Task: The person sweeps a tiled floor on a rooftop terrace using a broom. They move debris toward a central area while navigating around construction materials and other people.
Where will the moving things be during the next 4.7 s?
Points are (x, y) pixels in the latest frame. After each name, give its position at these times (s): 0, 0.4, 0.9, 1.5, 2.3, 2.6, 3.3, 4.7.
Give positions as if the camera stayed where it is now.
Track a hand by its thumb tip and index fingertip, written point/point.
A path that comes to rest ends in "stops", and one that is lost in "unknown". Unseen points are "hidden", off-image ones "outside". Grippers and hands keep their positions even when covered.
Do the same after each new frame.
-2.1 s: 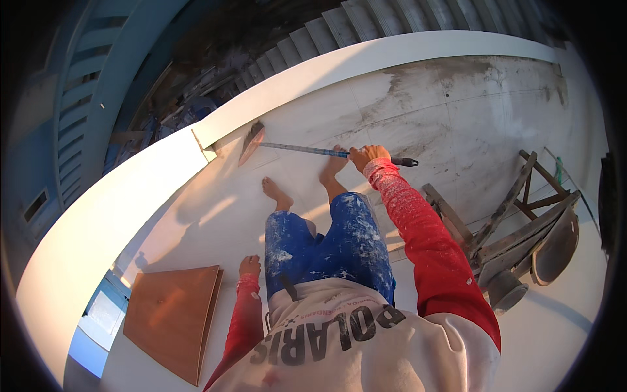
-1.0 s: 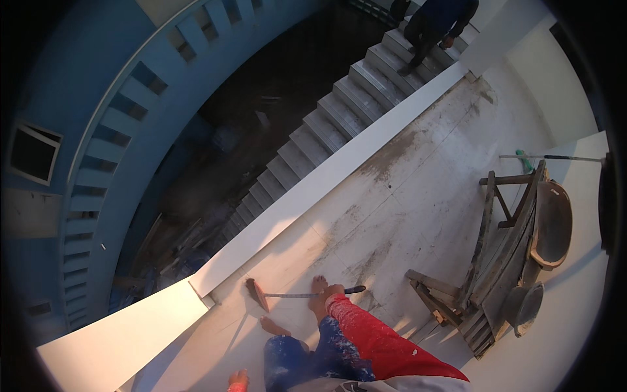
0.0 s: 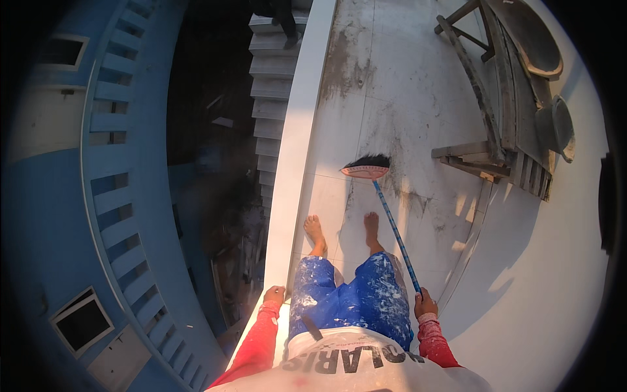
broom with blue handle and pink head: (392, 223) (363, 270) (396, 185) (440, 298) (443, 272) (426, 202) (446, 216) (425, 257)
left hand: (282, 287)/(282, 289) (251, 305)/(245, 307) (250, 243)/(247, 244) (255, 241)/(247, 241) (273, 193)/(265, 193) (292, 193)/(283, 193) (289, 217)/(278, 217) (267, 201)/(260, 203)
right hand: (418, 295)/(423, 288) (365, 332)/(369, 327) (387, 247)/(391, 237) (432, 297)/(429, 298) (427, 283)/(427, 283) (406, 232)/(400, 225) (427, 235)/(430, 236) (407, 303)/(407, 302)

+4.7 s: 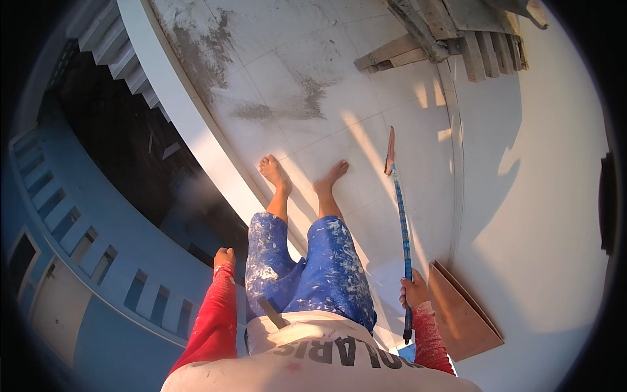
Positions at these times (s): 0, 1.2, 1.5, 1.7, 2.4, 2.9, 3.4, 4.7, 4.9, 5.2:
broom with blue handle and pink head: (403, 216) (339, 124) (263, 45) (315, 134) (282, 100) (281, 142) (287, 114) (208, 2) (266, 12) (353, 40)
left hand: (230, 249)/(228, 252) (254, 275)/(252, 279) (252, 270)/(251, 273) (271, 281)/(270, 286) (260, 277)/(261, 280) (269, 284)/(269, 288) (263, 280)/(264, 284) (161, 157)/(162, 161) (157, 113)/(160, 115) (279, 68)/(276, 74)
right hand: (401, 280)/(402, 274) (370, 188)/(375, 184) (299, 88)/(303, 82) (363, 212)/(367, 203) (323, 162)/(326, 154) (319, 196)/(322, 186) (333, 185)/(336, 176) (223, 36)/(229, 39) (262, 69)/(269, 69) (327, 60)/(329, 64)

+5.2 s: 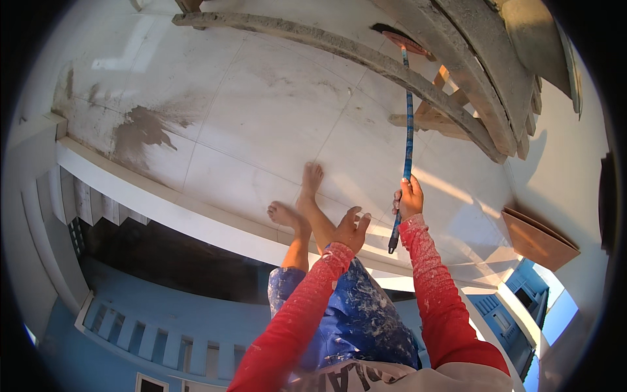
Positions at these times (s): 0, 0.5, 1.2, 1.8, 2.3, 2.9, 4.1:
broom with blue handle and pink head: (409, 132) (391, 99) (339, 133) (340, 174) (372, 101) (217, 183) (275, 54)
left hand: (368, 215)/(357, 210) (369, 158)/(359, 164) (290, 211)/(282, 203) (260, 269)/(253, 250) (331, 195)/(325, 194) (156, 319)/(160, 318) (232, 165)/(235, 161)
right hand: (404, 178)/(402, 175) (377, 109)/(378, 112) (322, 143)/(323, 149) (298, 203)/(299, 206) (362, 112)/(362, 112) (179, 229)/(195, 223) (261, 82)/(270, 79)

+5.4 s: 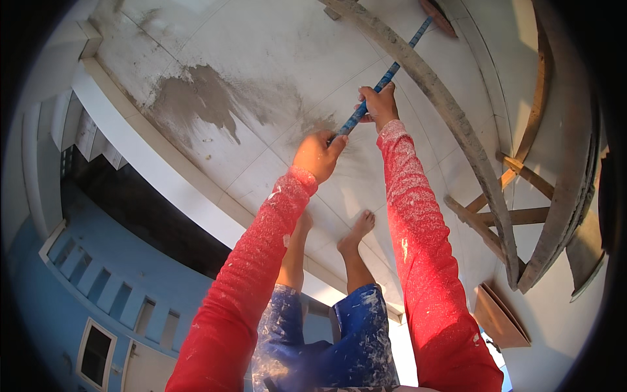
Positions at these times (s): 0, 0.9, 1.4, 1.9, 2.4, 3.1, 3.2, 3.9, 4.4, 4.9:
broom with blue handle and pink head: (388, 76) (419, 235) (338, 149) (413, 185) (282, 97) (331, 222) (317, 180) (258, 246) (314, 270) (138, 93)
left hand: (342, 144)/(334, 153) (299, 332)/(301, 326) (306, 343)/(307, 338) (292, 339)/(295, 337) (282, 328)/(286, 325) (387, 325)/(390, 322) (395, 315)/(397, 311) (457, 273)/(457, 268) (449, 281)/(454, 275) (461, 273)/(460, 270)
right hand: (363, 91)/(373, 91) (451, 297)/(454, 287) (377, 204)/(378, 201) (439, 242)/(438, 237) (340, 156)/(344, 150) (349, 203)/(352, 189) (334, 144)/(340, 131) (160, 154)/(146, 162) (309, 261)/(308, 246) (103, 25)/(114, 20)

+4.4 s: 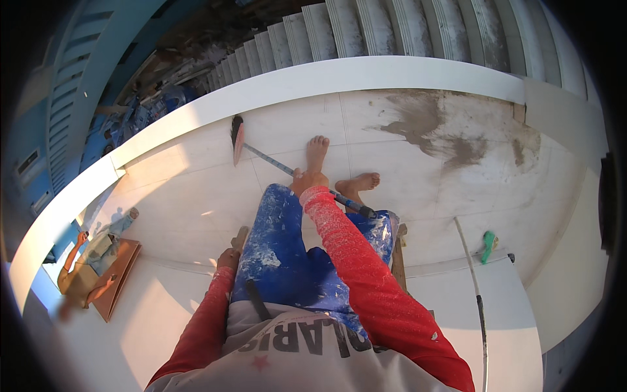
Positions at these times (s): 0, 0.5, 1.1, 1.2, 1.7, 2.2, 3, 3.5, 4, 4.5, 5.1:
broom with blue handle and pink head: (286, 170) (445, 169) (434, 176) (464, 180) (431, 174) (504, 195) (529, 204) (531, 210) (461, 205) (426, 204) (394, 204)
left hand: (238, 250)/(236, 251) (262, 263)/(257, 260) (265, 256)/(257, 253) (260, 256)/(253, 254) (266, 233)/(262, 233) (234, 197)/(231, 201) (270, 182)/(256, 189) (296, 122)/(279, 124) (332, 107)/(332, 113) (365, 85)/(356, 86) (387, 64)/(375, 60)
right hand: (301, 176)/(306, 173) (474, 208)/(474, 203) (459, 204)/(460, 197) (488, 216)/(490, 208) (465, 209)/(462, 208) (512, 239)/(510, 242) (536, 233)/(536, 236) (534, 231)/(532, 237) (439, 251)/(435, 249) (393, 248)/(396, 246) (358, 238)/(356, 237)

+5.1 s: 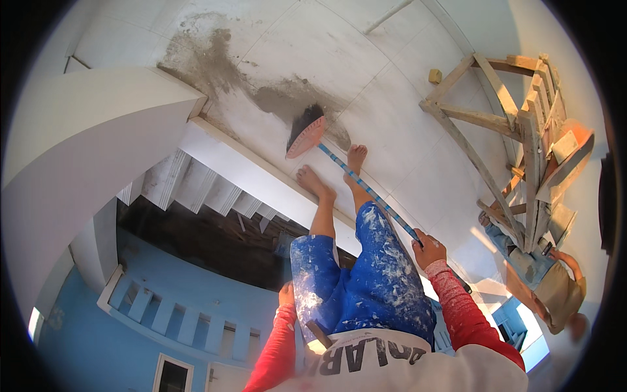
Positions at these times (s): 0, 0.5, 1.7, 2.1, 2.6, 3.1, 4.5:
broom with blue handle and pink head: (372, 194) (404, 226) (282, 116) (330, 125) (288, 107) (226, 42) (328, 117)
left hand: (291, 282)/(294, 281) (310, 260)/(293, 259) (330, 251)/(317, 251) (297, 264)/(299, 262) (299, 269)/(302, 268) (299, 261)/(303, 263) (250, 206)/(235, 206)
right hand: (416, 242)/(418, 230) (432, 273)/(435, 265) (329, 154)/(330, 144) (408, 195)/(414, 188) (379, 111)/(379, 101) (244, 18)/(239, 24) (387, 168)/(386, 154)

